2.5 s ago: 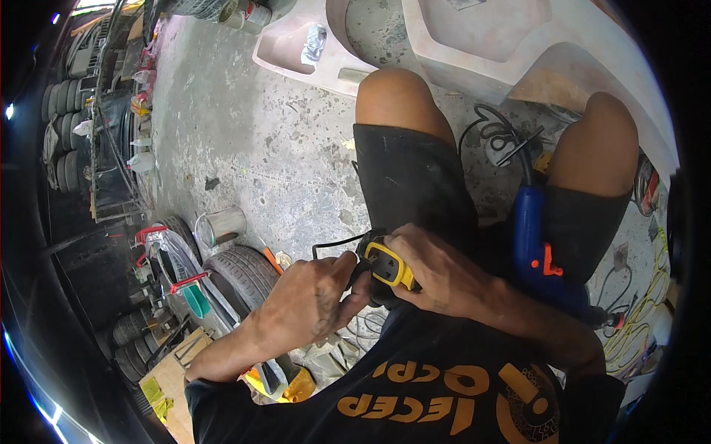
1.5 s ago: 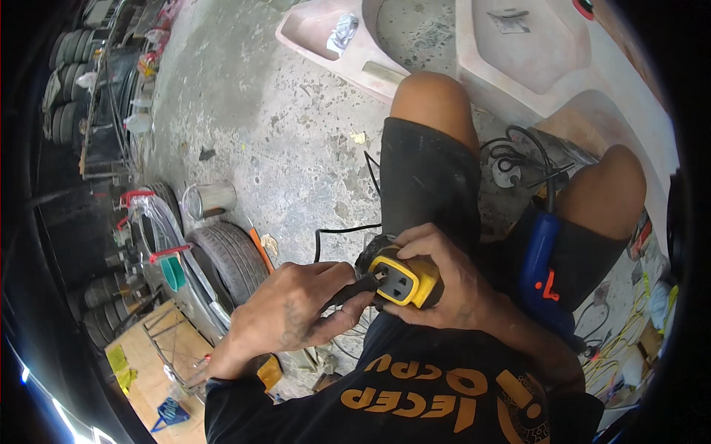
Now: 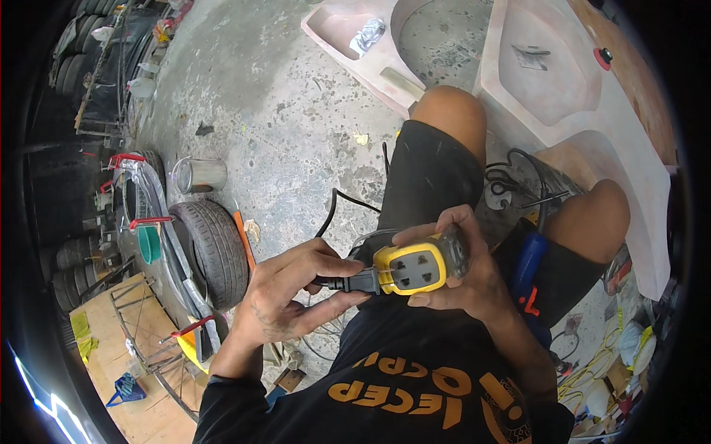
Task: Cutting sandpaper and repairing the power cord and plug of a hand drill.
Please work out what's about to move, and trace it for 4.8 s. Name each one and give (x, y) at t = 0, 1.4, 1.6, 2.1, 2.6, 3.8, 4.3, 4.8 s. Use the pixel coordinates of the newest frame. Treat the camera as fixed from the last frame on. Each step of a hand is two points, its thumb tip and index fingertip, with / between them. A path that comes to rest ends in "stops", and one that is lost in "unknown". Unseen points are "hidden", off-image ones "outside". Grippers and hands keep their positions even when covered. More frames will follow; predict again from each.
yellow and black multi-outlet extension socket: (420, 266) (412, 249) (413, 248) (406, 237) (399, 225) (425, 224) (426, 232) (411, 228)
black power plug with cord: (360, 282) (357, 252) (368, 255) (366, 252) (352, 233) (337, 218) (370, 244) (345, 235)
left hand: (359, 299)/(355, 267) (368, 282)/(364, 254) (367, 274)/(363, 244) (369, 268)/(366, 250) (355, 245)/(355, 235) (339, 232)/(338, 220) (367, 262)/(367, 233) (349, 251)/(349, 225)
right hand: (413, 304)/(431, 224) (392, 274)/(415, 232) (393, 276)/(416, 231) unknown

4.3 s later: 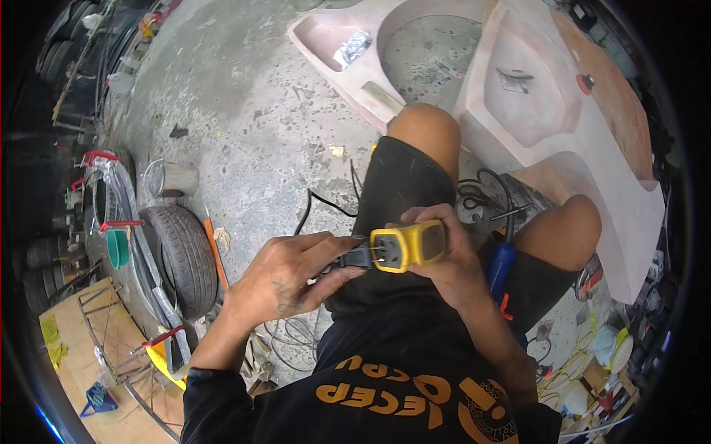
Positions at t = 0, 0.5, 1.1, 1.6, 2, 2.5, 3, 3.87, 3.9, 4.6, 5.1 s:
yellow and black multi-outlet extension socket: (408, 245) (394, 242) (396, 235) (404, 252) (405, 254) (401, 254) (391, 258) (386, 258) (386, 258) (379, 261) (372, 253)
black power plug with cord: (354, 258) (329, 248) (329, 236) (351, 249) (361, 258) (364, 253) (344, 254) (343, 250) (343, 250) (337, 261) (340, 255)
left hand: (351, 274)/(351, 247) (333, 264)/(333, 238) (330, 254)/(328, 230) (351, 268)/(352, 244) (361, 275)/(362, 246) (360, 276)/(354, 248) (337, 274)/(337, 243) (338, 253)/(343, 265) (338, 253)/(343, 266) (330, 278)/(328, 260) (334, 275)/(320, 261)
right hand: (406, 269)/(417, 220) (393, 270)/(403, 222) (396, 262)/(406, 225) (408, 270)/(405, 233) (407, 271)/(404, 236) (390, 270)/(394, 233) (384, 276)/(385, 235) (382, 276)/(384, 236) (382, 276)/(384, 236) (384, 276)/(382, 241) (370, 268)/(378, 238)

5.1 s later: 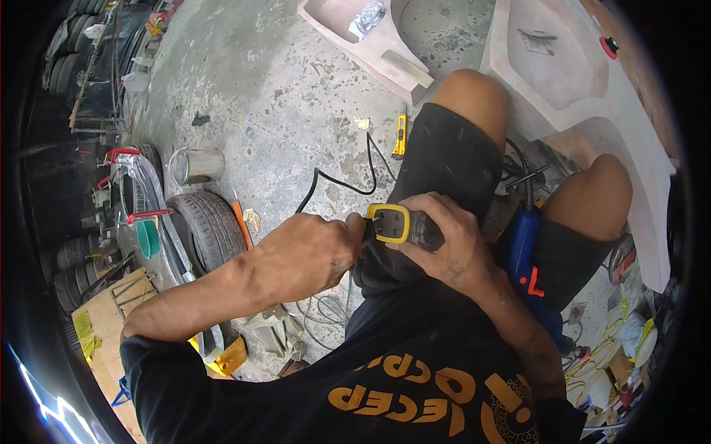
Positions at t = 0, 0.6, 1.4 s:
left hand: (360, 249)/(345, 235) (368, 251)/(351, 236) (363, 263)/(357, 244)

